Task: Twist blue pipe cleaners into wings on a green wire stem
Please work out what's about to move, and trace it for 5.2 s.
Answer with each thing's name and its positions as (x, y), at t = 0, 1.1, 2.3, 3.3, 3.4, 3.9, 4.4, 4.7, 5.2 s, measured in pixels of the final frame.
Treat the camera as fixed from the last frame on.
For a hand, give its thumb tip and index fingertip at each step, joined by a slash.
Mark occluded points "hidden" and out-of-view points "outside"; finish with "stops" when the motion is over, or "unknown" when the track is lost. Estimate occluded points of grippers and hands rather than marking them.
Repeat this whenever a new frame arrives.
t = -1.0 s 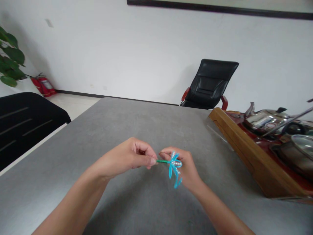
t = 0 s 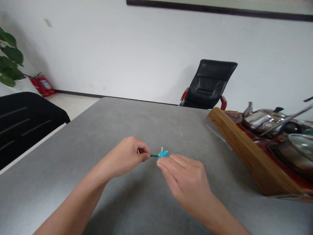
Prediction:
blue and white flower on green wire stem: (160, 155) (164, 142) (162, 171) (162, 137) (162, 137) (171, 165) (166, 182) (160, 164) (161, 138)
left hand: (148, 155)/(149, 161) (152, 146)/(149, 152) (149, 166)/(152, 172) (150, 141)/(148, 147) (151, 142)/(149, 148) (156, 164)/(153, 169) (150, 175)/(154, 182) (151, 162)/(153, 168) (150, 142)/(150, 146)
right hand: (163, 164)/(158, 170) (164, 155)/(161, 162) (164, 158)/(160, 164) (164, 158)/(160, 163) (164, 157)/(160, 163) (161, 155)/(160, 163) (163, 155)/(161, 161) (165, 161)/(160, 167) (164, 164)/(161, 169)

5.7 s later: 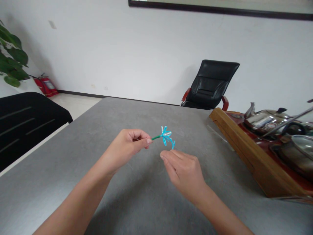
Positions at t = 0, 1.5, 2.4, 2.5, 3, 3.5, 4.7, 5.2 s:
blue and white flower on green wire stem: (163, 136) (162, 165) (166, 137) (168, 140) (172, 175) (164, 151) (174, 149) (174, 176)
left hand: (152, 141)/(151, 145) (151, 162)/(153, 170) (156, 142)/(151, 148) (156, 144)/(151, 150) (154, 168)/(152, 176) (152, 151)/(151, 159) (160, 151)/(155, 159) (155, 169)/(155, 176)
right hand: (166, 158)/(162, 162) (166, 161)/(162, 167) (165, 154)/(163, 162) (164, 153)/(165, 161) (162, 153)/(162, 159) (165, 157)/(162, 162) (166, 151)/(164, 157) (165, 152)/(163, 155)

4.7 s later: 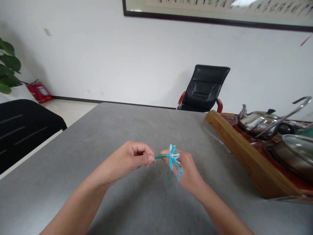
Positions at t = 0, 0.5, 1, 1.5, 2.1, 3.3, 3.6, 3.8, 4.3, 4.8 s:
blue and white flower on green wire stem: (170, 155) (170, 183) (161, 161) (162, 142) (164, 143) (161, 179) (160, 158) (159, 147) (162, 140) (173, 166)
left hand: (156, 158)/(151, 166) (152, 177)/(151, 185) (149, 162)/(149, 171) (149, 149)/(149, 155) (152, 150)/(149, 157) (147, 173)/(148, 182) (147, 158)/(146, 167) (147, 151)/(146, 158) (150, 148)/(146, 155) (157, 167)/(153, 175)
right hand: (162, 157)/(160, 164) (161, 158)/(160, 161) (164, 168)/(159, 173) (165, 167)/(160, 172) (162, 161)/(161, 168) (160, 169)/(160, 176) (163, 172)/(161, 179) (165, 170)/(162, 179) (163, 163)/(161, 171) (160, 161)/(162, 167)

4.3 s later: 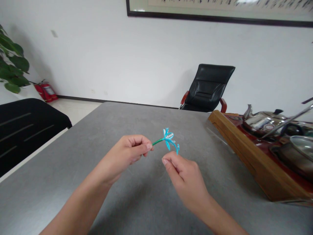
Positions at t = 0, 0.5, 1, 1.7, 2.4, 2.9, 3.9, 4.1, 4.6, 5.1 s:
blue and white flower on green wire stem: (165, 138) (176, 164) (168, 182) (167, 153) (164, 139) (170, 146) (171, 183) (164, 170) (165, 144) (165, 140)
left hand: (153, 146)/(150, 153) (160, 164)/(157, 172) (151, 176)/(152, 187) (154, 154)/(153, 162) (152, 145)/(151, 152) (157, 151)/(154, 158) (153, 176)/(152, 186) (153, 166)/(154, 175) (151, 149)/(152, 155) (152, 146)/(151, 153)
right hand: (166, 161)/(165, 169) (164, 159)/(166, 166) (166, 159)/(165, 165) (165, 170)/(161, 177) (170, 161)/(164, 165) (168, 157)/(165, 163) (166, 161)/(162, 166) (167, 165)/(163, 172) (167, 168)/(163, 174) (167, 164)/(164, 171)

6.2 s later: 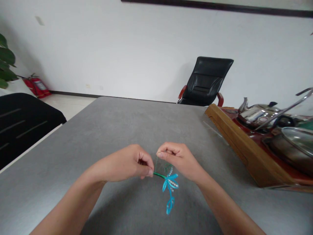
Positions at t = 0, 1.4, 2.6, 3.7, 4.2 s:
blue and white flower on green wire stem: (167, 179) (159, 134) (164, 178) (159, 136) (163, 137)
thin green thread: (164, 166) hidden hidden hidden (169, 174)
left hand: (149, 173)/(150, 181) (147, 140)/(145, 147) (147, 171)/(143, 181) (146, 140)/(144, 148) (150, 142)/(145, 151)

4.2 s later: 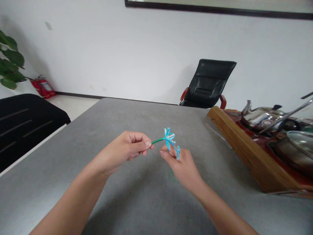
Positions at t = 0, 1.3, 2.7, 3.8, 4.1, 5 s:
blue and white flower on green wire stem: (166, 138) (166, 171) (155, 124) (167, 139) (169, 138) (183, 138)
thin green thread: (172, 176) hidden (175, 177) (217, 185) stops
left hand: (153, 143)/(148, 152) (150, 169)/(149, 178) (147, 131)/(145, 138) (160, 144)/(156, 155) (163, 148)/(157, 154) (164, 152)/(162, 152)
right hand: (162, 152)/(163, 159) (163, 156)/(163, 164) (178, 161)/(175, 168) (161, 145)/(158, 144) (164, 143)/(165, 149) (172, 144)/(169, 146)

